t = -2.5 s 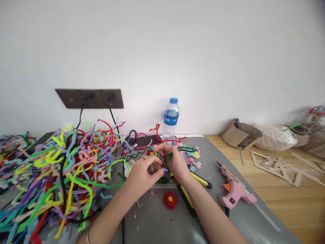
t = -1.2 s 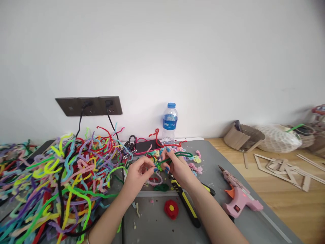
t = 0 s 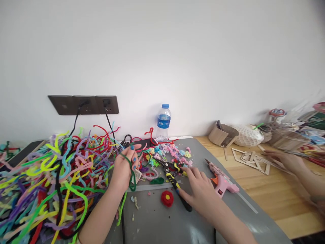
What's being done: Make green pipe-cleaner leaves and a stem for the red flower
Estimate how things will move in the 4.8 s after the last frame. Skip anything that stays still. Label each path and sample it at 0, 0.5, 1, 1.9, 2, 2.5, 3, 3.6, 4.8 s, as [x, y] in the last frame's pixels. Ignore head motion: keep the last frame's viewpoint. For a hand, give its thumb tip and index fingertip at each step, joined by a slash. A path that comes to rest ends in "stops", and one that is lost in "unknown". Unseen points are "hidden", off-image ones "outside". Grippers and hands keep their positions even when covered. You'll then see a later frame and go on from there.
long dark green pipe cleaner: [131, 169] [136, 175] [137, 175] [147, 156] [148, 155] [148, 146] [152, 148] [150, 151] [159, 148]
black and yellow pliers: [177, 178] [178, 174] [170, 172] [172, 162] [170, 162] [175, 172] stops
left hand: [138, 146]/[140, 145] [146, 154]/[142, 156] [145, 154]/[140, 153] [142, 153]/[142, 147] [143, 152]/[142, 148] [140, 148]/[138, 150] [145, 150]/[144, 154] [143, 148]/[142, 152] [151, 153]/[146, 158]
right hand: [182, 186]/[180, 171] [183, 185]/[184, 176] [179, 188]/[176, 177] [170, 169]/[173, 159] [169, 168]/[172, 159] [154, 139]/[150, 145] [156, 141]/[154, 144] [153, 145]/[155, 146] [162, 140]/[164, 144]

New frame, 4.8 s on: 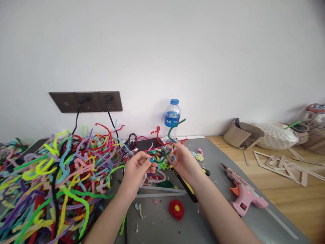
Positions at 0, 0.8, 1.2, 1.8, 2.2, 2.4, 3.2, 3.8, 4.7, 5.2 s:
long dark green pipe cleaner: [167, 150] [171, 143] [166, 143] [166, 141] [168, 146] [171, 145] [173, 144] [174, 144] [178, 145] [180, 149]
small green pipe-cleaner leaf: [166, 184] [166, 185] [164, 170] [156, 151] [156, 152] [156, 153] [157, 155] [155, 155] [155, 151] [154, 150]
left hand: [157, 157]/[151, 162] [159, 186]/[163, 186] [157, 174]/[159, 176] [153, 158]/[149, 156] [151, 156]/[149, 153] [152, 156]/[149, 153] [155, 157]/[151, 157] [153, 155]/[150, 157] [149, 156]/[147, 157] [148, 157]/[146, 156]
right hand: [170, 141]/[172, 146] [172, 139]/[173, 142] [170, 142]/[172, 137] [170, 145]/[166, 135] [173, 144]/[177, 134] [173, 144]/[178, 140] [164, 150]/[170, 149] [164, 149]/[170, 150] [161, 150]/[163, 149] [162, 151]/[161, 149]

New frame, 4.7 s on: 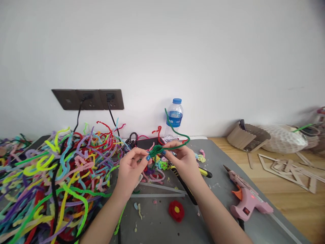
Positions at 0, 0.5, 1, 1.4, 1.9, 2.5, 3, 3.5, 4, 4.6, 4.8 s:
long dark green pipe cleaner: [179, 145] [182, 149] [183, 149] [183, 149] [180, 149] [182, 152] [181, 146] [184, 151] [181, 146] [170, 149] [166, 148]
small green pipe-cleaner leaf: [155, 150] [155, 150] [155, 150] [156, 150] [157, 153] [158, 153] [158, 153] [158, 155] [158, 155] [156, 183] [156, 183]
left hand: [149, 156]/[147, 157] [148, 156]/[147, 156] [148, 157]/[148, 157] [148, 158]/[148, 158] [150, 161]/[153, 163] [150, 164]/[154, 166] [150, 162]/[152, 164] [151, 163]/[154, 165] [152, 161]/[153, 159] [156, 160]/[155, 165] [157, 162]/[154, 166]
right hand: [163, 150]/[164, 149] [163, 150]/[162, 149] [163, 150]/[163, 152] [164, 150]/[163, 150] [164, 151]/[164, 152] [164, 151]/[164, 153] [166, 149]/[165, 149] [166, 150]/[167, 153] [167, 148]/[166, 150] [159, 158]/[158, 158] [159, 158]/[157, 159]

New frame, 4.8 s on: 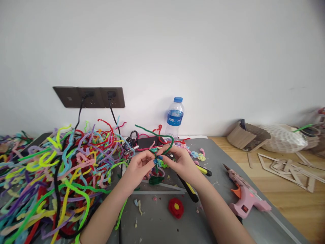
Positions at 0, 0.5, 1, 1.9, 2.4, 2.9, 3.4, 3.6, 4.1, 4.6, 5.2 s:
long dark green pipe cleaner: [167, 146] [167, 150] [167, 149] [163, 146] [157, 150] [160, 147] [155, 149] [155, 149] [158, 149] stops
left hand: [157, 160]/[154, 164] [152, 151]/[148, 157] [153, 153]/[150, 152] [155, 158]/[155, 158] [162, 169]/[159, 169] [163, 165]/[158, 163] [164, 167]/[158, 169] [164, 167]/[158, 169] [161, 164]/[158, 163] [150, 158]/[152, 160] [155, 159]/[151, 155]
right hand: [160, 156]/[157, 156] [154, 156]/[154, 157] [155, 151]/[156, 154] [164, 149]/[163, 151] [156, 163]/[160, 165] [159, 156]/[161, 159] [155, 160]/[159, 162] [155, 160]/[160, 161] [156, 159]/[156, 161] [162, 150]/[163, 153] [160, 148]/[163, 152]

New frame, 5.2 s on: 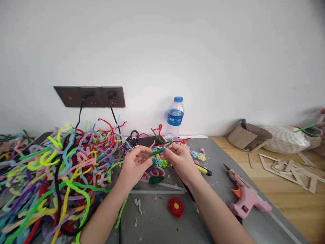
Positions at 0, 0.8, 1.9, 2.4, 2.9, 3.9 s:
left hand: [155, 159]/[151, 155] [156, 154]/[152, 154] [153, 151]/[149, 151] [156, 153]/[145, 150] [162, 172]/[156, 169] [159, 162]/[156, 161]
right hand: [160, 148]/[163, 152] [153, 154]/[156, 154] [154, 152]/[156, 155] [158, 151]/[160, 153] [157, 159]/[164, 158] [158, 154]/[163, 152]

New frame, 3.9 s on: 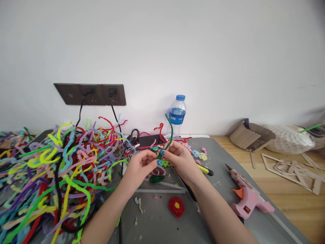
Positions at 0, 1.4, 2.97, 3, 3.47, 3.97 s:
left hand: [160, 161]/[157, 160] [153, 157]/[153, 156] stops
right hand: [159, 153]/[165, 151] [160, 150]/[168, 149] [160, 146]/[164, 155] [160, 146]/[165, 155] [169, 159]/[178, 171] [241, 205]/[238, 204]

